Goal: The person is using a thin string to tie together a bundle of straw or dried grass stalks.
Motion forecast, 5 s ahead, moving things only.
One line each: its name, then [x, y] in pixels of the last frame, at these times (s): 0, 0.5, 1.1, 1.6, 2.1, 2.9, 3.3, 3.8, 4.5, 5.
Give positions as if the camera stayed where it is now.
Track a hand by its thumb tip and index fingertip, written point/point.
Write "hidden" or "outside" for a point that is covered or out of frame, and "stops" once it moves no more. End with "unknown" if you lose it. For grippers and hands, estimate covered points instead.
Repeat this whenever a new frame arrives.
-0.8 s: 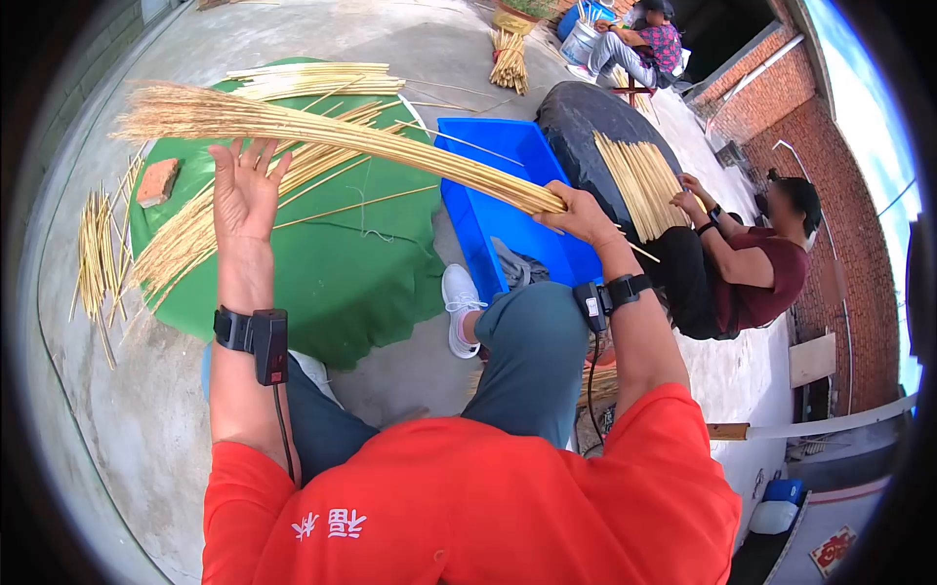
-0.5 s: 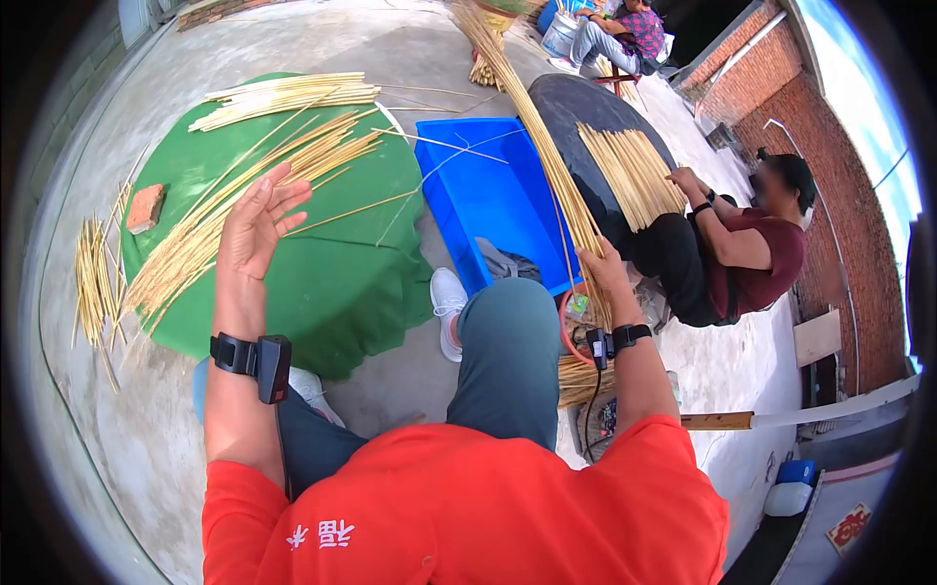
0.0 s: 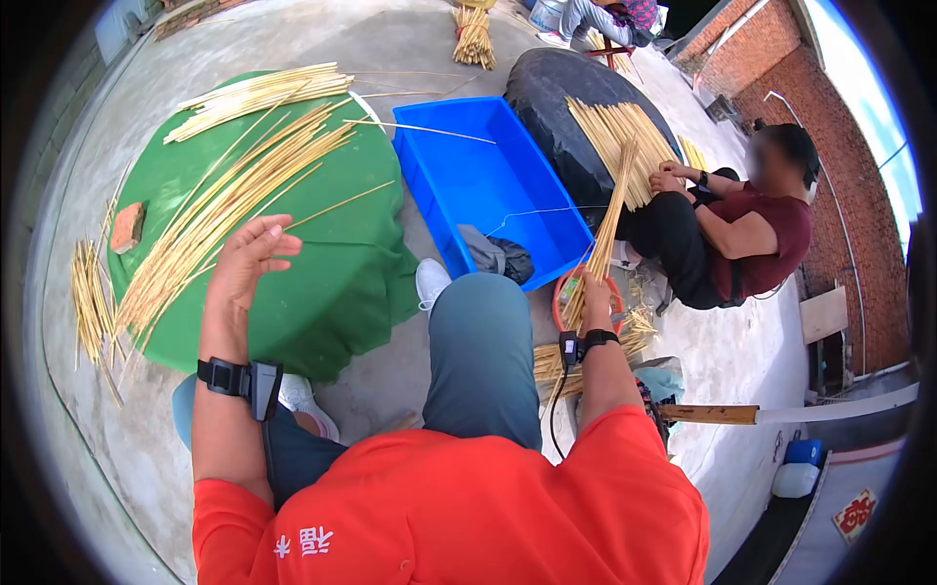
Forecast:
long straw bundle with seed heads: [611, 219] [565, 220] [565, 220] [565, 220] [565, 220] [615, 198] [585, 202] stops
left hand: [276, 223]/[286, 215] [299, 231]/[306, 225] [313, 298]/[310, 267] [311, 315]/[308, 281] [311, 323]/[308, 290] [319, 323]/[316, 291] [320, 323]/[317, 292] [320, 317]/[314, 294] [276, 300]/[288, 314] [285, 300]/[295, 307]
right hand: [584, 265]/[585, 268] [542, 279]/[569, 272] [488, 351]/[492, 348] [492, 335]/[501, 327] [507, 297]/[505, 306] [574, 257]/[588, 260] [506, 271]/[508, 266] [321, 437]/[296, 418] [242, 324]/[248, 332] [246, 321]/[251, 329]

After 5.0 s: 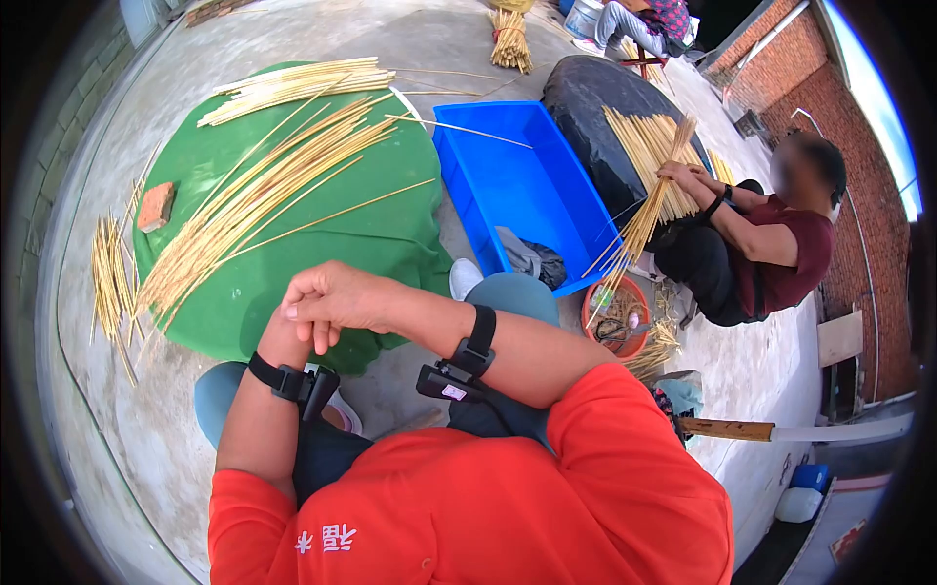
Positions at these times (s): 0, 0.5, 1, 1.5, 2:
left hand: [328, 289]/[337, 297] [323, 299]/[336, 312] [340, 299]/[351, 313] [375, 324]/[384, 335] [360, 312]/[369, 321]

